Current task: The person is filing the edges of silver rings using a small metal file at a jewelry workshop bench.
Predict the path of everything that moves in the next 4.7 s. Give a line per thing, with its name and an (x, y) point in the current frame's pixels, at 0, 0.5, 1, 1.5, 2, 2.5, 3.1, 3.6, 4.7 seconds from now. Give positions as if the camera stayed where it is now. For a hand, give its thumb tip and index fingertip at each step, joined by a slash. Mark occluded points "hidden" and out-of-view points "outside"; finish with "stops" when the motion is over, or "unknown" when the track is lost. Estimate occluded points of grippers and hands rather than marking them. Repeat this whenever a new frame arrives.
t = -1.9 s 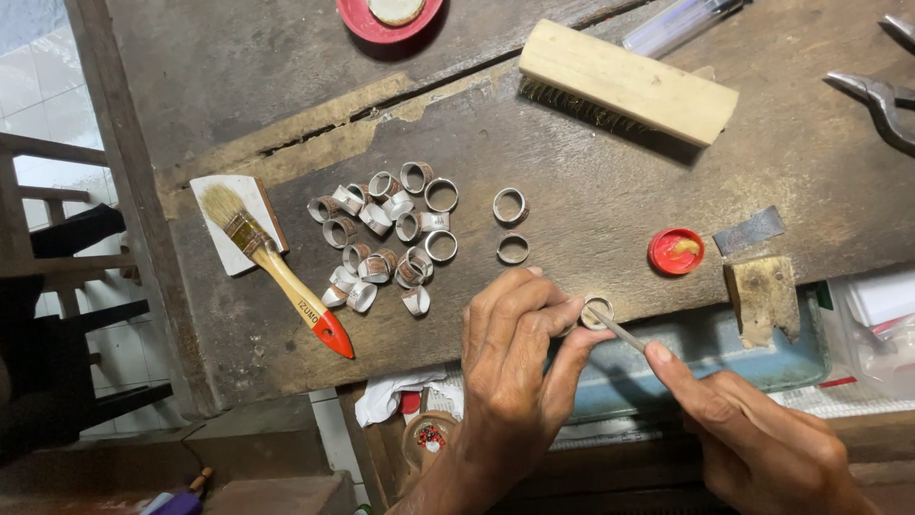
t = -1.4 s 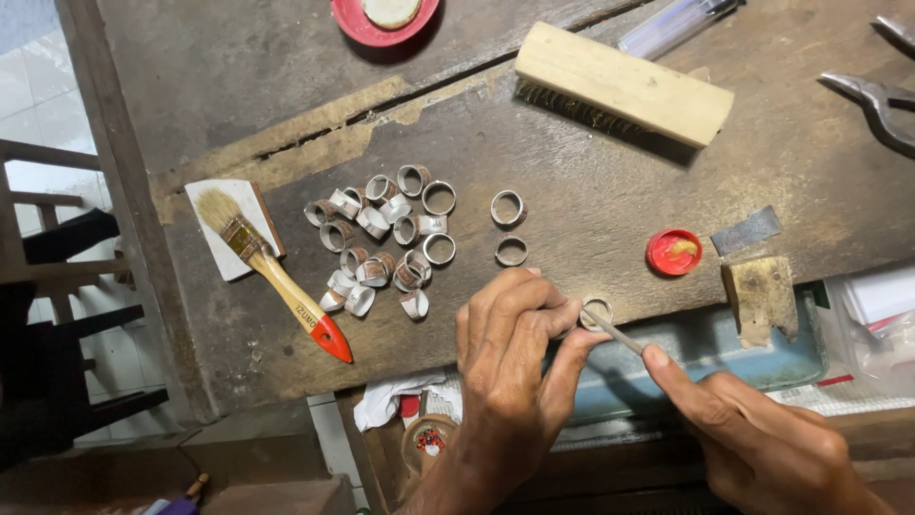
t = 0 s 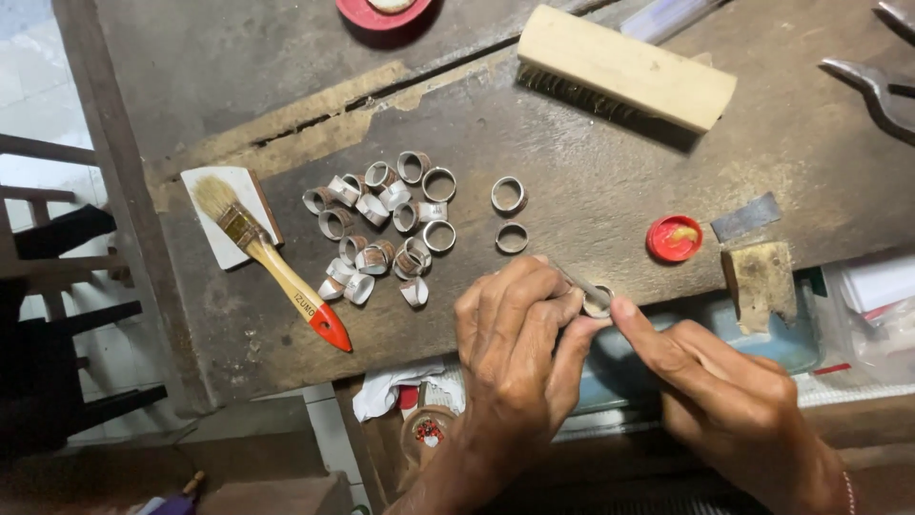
small metal file: (586, 288) (585, 286) (579, 285) (583, 282) (584, 291) (585, 283) (605, 307) (616, 309) (605, 307)
right hand: (684, 339)/(619, 312) (661, 342)/(620, 309) (648, 348)/(619, 304) (675, 338)/(628, 308) (668, 342)/(624, 313) (682, 335)/(627, 305) (681, 368)/(642, 330) (700, 371)/(653, 335) (685, 362)/(637, 331)

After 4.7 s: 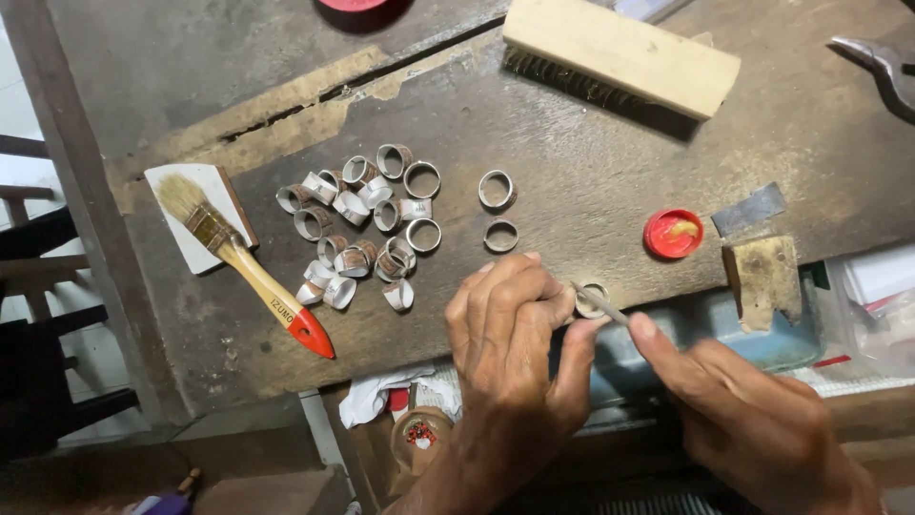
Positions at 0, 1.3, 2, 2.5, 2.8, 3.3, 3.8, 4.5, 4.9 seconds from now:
small metal file: (605, 306) (629, 307) (597, 282) (621, 309) (598, 290) (627, 304) (618, 302) (595, 286) (612, 292)
left hand: (584, 312)/(570, 313) (621, 319)/(585, 292) (607, 312)/(593, 304) (610, 311)/(593, 304) (606, 313)/(588, 303) (615, 316)/(589, 303) (609, 316)/(588, 307) (597, 318)/(593, 308) (609, 316)/(587, 308)
right hand: (689, 364)/(639, 332) (688, 380)/(670, 333) (675, 349)/(637, 309) (696, 381)/(659, 341) (688, 361)/(633, 322) (700, 381)/(668, 333) (698, 365)/(660, 328) (694, 348)/(634, 309) (700, 350)/(652, 315)

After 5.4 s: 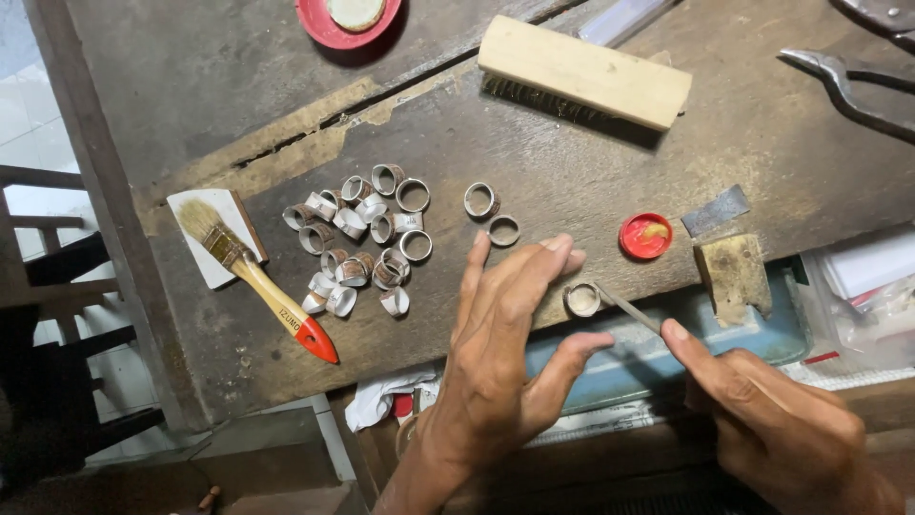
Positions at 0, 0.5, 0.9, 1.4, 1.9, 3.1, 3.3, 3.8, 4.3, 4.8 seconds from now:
small metal file: (631, 310) (600, 306) (588, 299) (597, 306) (600, 304) (585, 299) (601, 314) (585, 297) (590, 308) (597, 312)
narrow silver ring: (503, 230) (550, 213) stops
left hand: (609, 333)/(560, 254) (597, 313)/(575, 245) (596, 316)/(572, 238) (597, 314)/(571, 244) (603, 313)/(577, 247) (594, 311)/(572, 255) (596, 315)/(568, 254) (587, 309)/(574, 248) stops
right hand: (702, 374)/(670, 332) (689, 364)/(629, 321) (679, 347)/(614, 308) (706, 373)/(629, 330) (692, 358)/(632, 323) (663, 343)/(606, 305) (714, 378)/(640, 336) (652, 343)/(609, 303) (698, 365)/(624, 328) (709, 369)/(634, 327)

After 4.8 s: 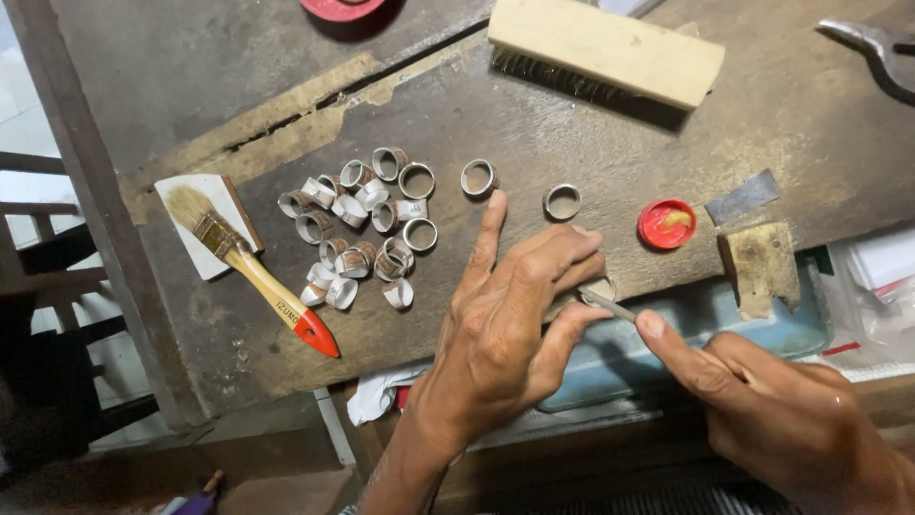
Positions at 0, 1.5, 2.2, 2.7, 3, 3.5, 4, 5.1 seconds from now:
small metal file: (610, 306) (613, 307) (617, 308) (597, 294) (601, 297) (607, 310) (651, 303) (614, 288)
left hand: (606, 302)/(587, 240) (613, 306)/(595, 250) (607, 301)/(592, 250) (609, 298)/(595, 250) (608, 299)/(595, 251) (614, 304)/(592, 247) (602, 313)/(600, 225) (621, 317)/(604, 304)
right hand: (727, 365)/(650, 323) (738, 359)/(653, 327) (719, 361)/(656, 327) (707, 348)/(626, 308) (695, 347)/(626, 312) (721, 377)/(649, 336) (751, 365)/(703, 321) (682, 368)/(657, 316)

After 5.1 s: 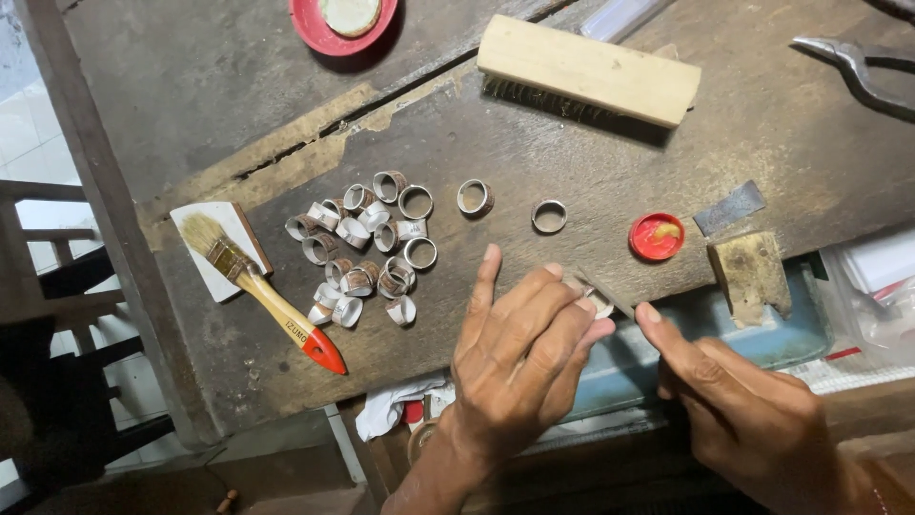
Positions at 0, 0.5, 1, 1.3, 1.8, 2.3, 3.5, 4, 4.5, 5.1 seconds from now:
small metal file: (608, 295) (603, 296) (608, 282) (600, 285) (602, 295) (581, 279) (593, 291) (587, 283) (576, 275) (574, 262)
left hand: (610, 323)/(593, 311) (596, 315)/(592, 309) (606, 318)/(597, 310) (608, 315)/(598, 305) (611, 314)/(600, 302) (599, 317)/(603, 300) (594, 320)/(605, 303) (600, 319)/(609, 300) (591, 328)/(604, 300) (596, 316)/(603, 302)
right hand: (677, 371)/(649, 320) (692, 362)/(644, 320) (694, 360)/(653, 306) (684, 360)/(645, 310) (697, 368)/(650, 323) (697, 346)/(625, 302) (694, 361)/(642, 320) (678, 363)/(633, 311) (688, 352)/(616, 301) (668, 338)/(622, 289)

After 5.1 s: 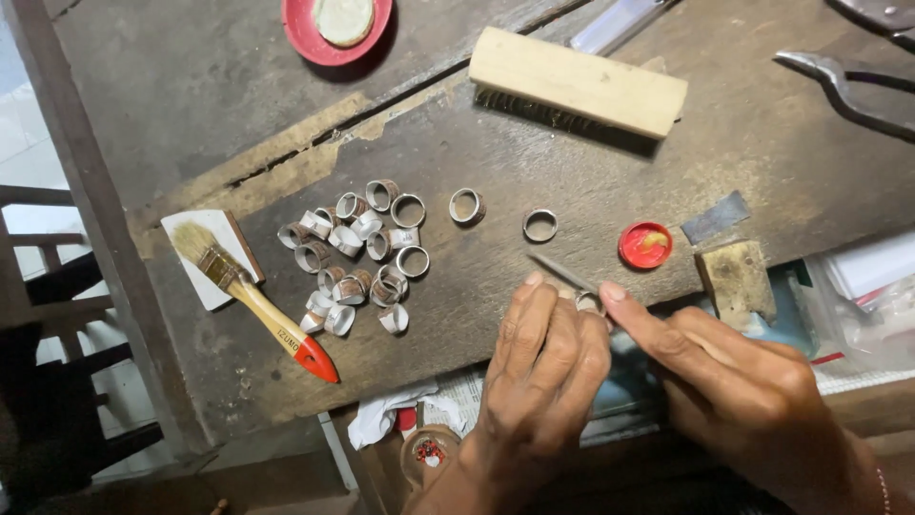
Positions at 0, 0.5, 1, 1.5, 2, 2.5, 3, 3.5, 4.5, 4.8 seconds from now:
small metal file: (568, 273) (574, 284) (583, 286) (599, 296) (595, 306) (599, 302) (595, 304) (576, 287) (571, 276) (564, 265)
right hand: (660, 348)/(615, 300) (675, 354)/(620, 307) (676, 364)/(628, 310) (706, 385)/(651, 319) (705, 369)/(647, 329) (704, 378)/(651, 328) (694, 382)/(645, 336) (679, 359)/(616, 314) (679, 343)/(614, 304) (666, 342)/(607, 294)

